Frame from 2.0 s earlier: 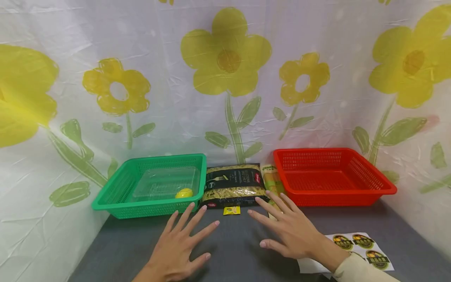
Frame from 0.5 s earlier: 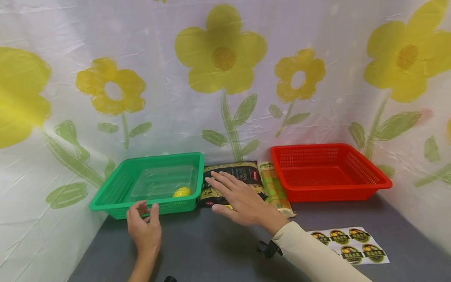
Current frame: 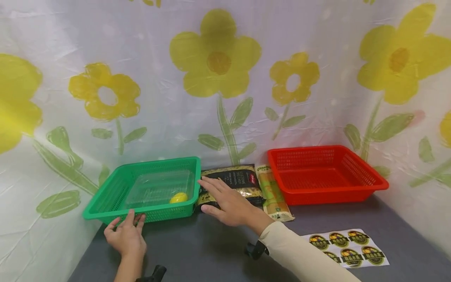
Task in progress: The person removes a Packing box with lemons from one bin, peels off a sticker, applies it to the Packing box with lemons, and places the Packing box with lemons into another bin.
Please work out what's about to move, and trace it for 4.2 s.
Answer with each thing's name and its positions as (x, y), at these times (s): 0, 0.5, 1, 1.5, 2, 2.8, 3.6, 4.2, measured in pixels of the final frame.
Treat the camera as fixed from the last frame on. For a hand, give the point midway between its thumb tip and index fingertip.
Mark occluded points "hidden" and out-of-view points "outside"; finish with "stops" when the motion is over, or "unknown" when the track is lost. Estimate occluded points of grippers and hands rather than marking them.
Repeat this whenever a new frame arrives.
clear plastic clamshell box with a lemon: (161, 189) (161, 189) (161, 189) (161, 189) (161, 189) (151, 188) (155, 182) (157, 177)
right hand: (195, 192) (190, 187) (182, 171) (176, 168) (173, 178) (173, 181) (177, 169) (183, 162)

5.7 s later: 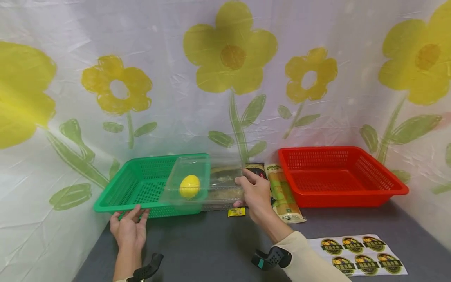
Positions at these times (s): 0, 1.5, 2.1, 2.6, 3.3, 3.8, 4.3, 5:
clear plastic clamshell box with a lemon: (205, 183) (237, 211) (241, 226) (240, 232) stops
left hand: (128, 203) (128, 204) (128, 204) (134, 204) (188, 210) (199, 215) stops
right hand: (235, 173) (269, 204) (271, 217) (269, 222) (268, 223) (282, 219) (310, 227) (317, 236)

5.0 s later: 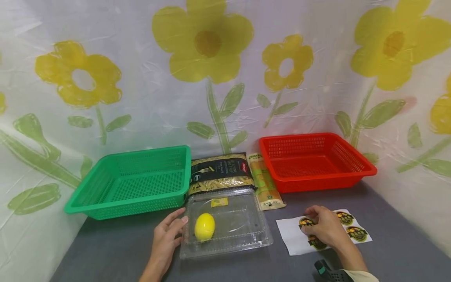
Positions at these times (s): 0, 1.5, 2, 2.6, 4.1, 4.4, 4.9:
round black and yellow fruit sticker: (307, 225) (305, 219) (293, 204) (270, 192) (228, 211) (228, 214) (227, 215)
right hand: (297, 221) (299, 211) (288, 197) (266, 185) (224, 205) (223, 206) (221, 210)

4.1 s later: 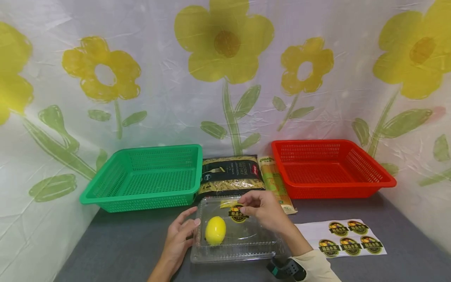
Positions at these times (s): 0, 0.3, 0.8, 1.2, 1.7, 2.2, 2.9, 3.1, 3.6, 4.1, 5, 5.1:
clear plastic clamshell box with a lemon: (235, 228) (235, 228) (235, 228) (235, 228) (235, 228) (235, 228) (239, 227) (240, 227) (242, 218) (253, 196) (298, 157) (303, 156)
round black and yellow fruit sticker: (239, 213) (238, 216) (237, 217) (237, 218) (237, 217) (237, 217) (238, 217) (239, 216) (239, 207) (249, 185) (292, 146) (297, 145)
left hand: (194, 209) (194, 210) (194, 210) (194, 210) (194, 210) (194, 210) (199, 220) (200, 220) (200, 213) (209, 192) (257, 155) (261, 153)
right hand: (235, 206) (233, 208) (231, 212) (230, 211) (238, 205) (257, 184) (345, 182) (347, 187) (344, 183) stops

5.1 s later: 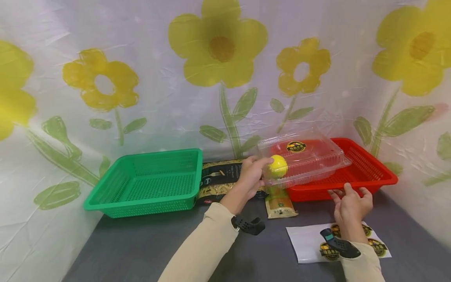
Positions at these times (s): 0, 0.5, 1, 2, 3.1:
clear plastic clamshell box with a lemon: (302, 158) (317, 155) (319, 164) (316, 167) (316, 170)
round black and yellow fruit sticker: (296, 146) (313, 143) (318, 157) (318, 162) (316, 165)
left hand: (260, 156) (281, 152) (289, 162) (290, 167) (242, 182)

